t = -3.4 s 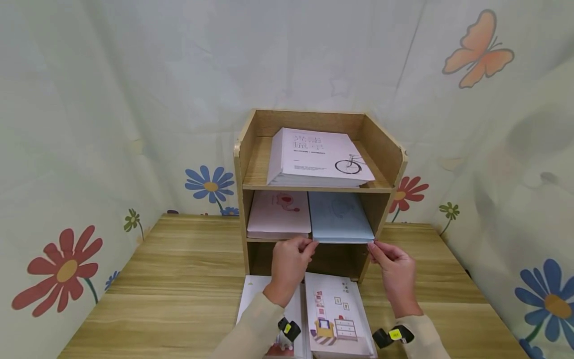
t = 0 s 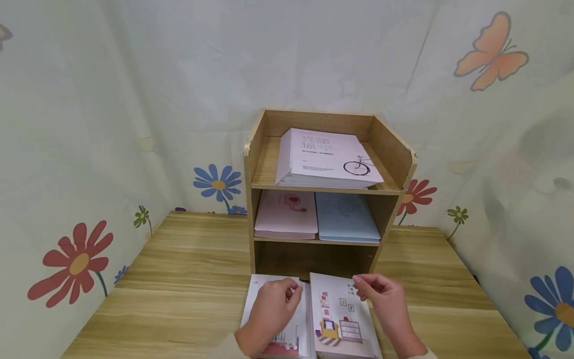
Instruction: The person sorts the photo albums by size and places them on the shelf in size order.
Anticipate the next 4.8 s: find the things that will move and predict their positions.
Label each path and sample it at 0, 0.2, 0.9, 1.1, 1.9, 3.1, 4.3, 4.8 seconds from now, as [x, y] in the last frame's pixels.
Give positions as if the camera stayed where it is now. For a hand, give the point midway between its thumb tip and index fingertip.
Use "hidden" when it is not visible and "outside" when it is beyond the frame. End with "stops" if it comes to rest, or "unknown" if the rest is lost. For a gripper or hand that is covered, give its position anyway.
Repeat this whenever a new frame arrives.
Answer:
stack of white albums with yellow armchair cover: [343, 316] [343, 316] [343, 316] [343, 316] [341, 316] [343, 316] [341, 300] [334, 289]
left hand: [294, 286] [297, 293] [308, 313] [311, 317] [315, 327] [319, 330] [315, 317] [304, 307]
right hand: [347, 275] [346, 281] [346, 298] [348, 302] [359, 321] [355, 328] [358, 308] [354, 302]

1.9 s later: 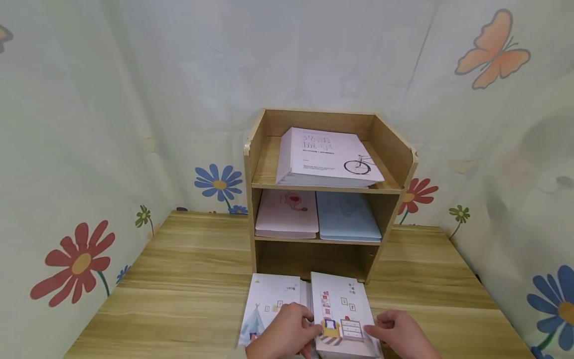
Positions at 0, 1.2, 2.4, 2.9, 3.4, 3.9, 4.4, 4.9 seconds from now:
stack of white albums with yellow armchair cover: [343, 315] [344, 315] [342, 299] [335, 288] [331, 285] [325, 283] [316, 281] [305, 278]
left hand: [317, 326] [320, 329] [317, 316] [305, 306] [297, 297] [289, 291] [281, 290] [273, 287]
right hand: [360, 321] [356, 327] [359, 307] [355, 302] [350, 300] [343, 300] [335, 297] [325, 292]

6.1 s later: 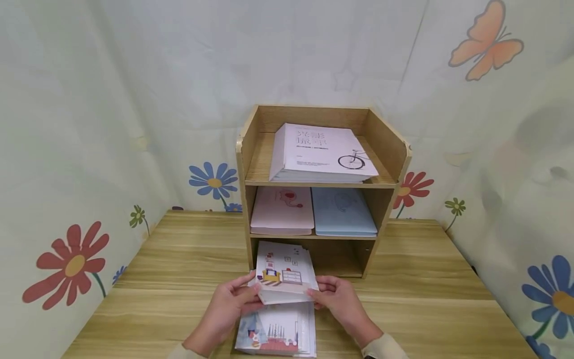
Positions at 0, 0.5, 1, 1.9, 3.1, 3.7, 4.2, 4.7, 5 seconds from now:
stack of white albums with yellow armchair cover: [286, 271] [282, 267] [281, 263] [279, 259] [278, 255] stops
right hand: [303, 282] [299, 278] [298, 279] [296, 277] [296, 274] [296, 270] stops

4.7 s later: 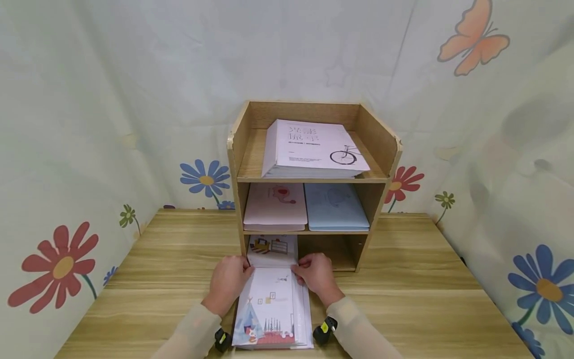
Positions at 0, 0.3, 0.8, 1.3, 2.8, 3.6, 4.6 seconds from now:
left hand: [248, 268] [248, 268] [245, 269] [244, 271] [236, 307] [243, 326] [241, 317]
right hand: [289, 264] [289, 264] [289, 266] [290, 272] [304, 308] [303, 319] [299, 320]

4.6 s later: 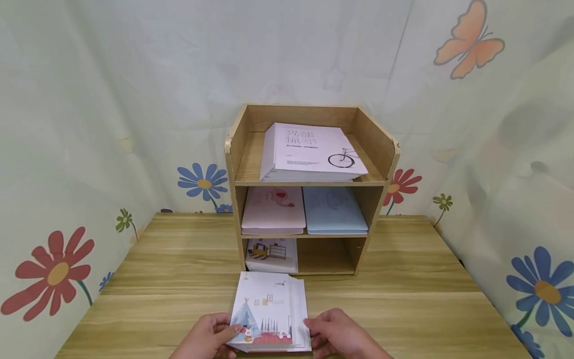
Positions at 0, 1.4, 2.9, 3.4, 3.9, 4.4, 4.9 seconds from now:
stack of white albums with blue tent cover: [269, 311] [274, 305] [298, 279] [306, 276] [312, 273] [317, 271] [320, 271]
left hand: [240, 322] [239, 312] [261, 291] [268, 288] [275, 283] [281, 280] [285, 278]
right hand: [298, 325] [297, 318] [319, 292] [325, 290] [331, 285] [336, 284] [337, 283]

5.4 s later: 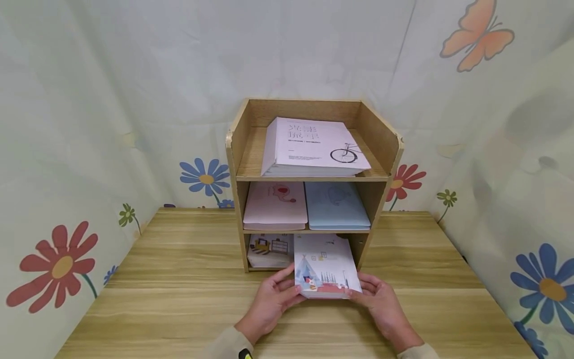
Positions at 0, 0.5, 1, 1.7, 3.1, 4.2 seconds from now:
left hand: [292, 273] [293, 274] [296, 276] [299, 280] [301, 281] [304, 274]

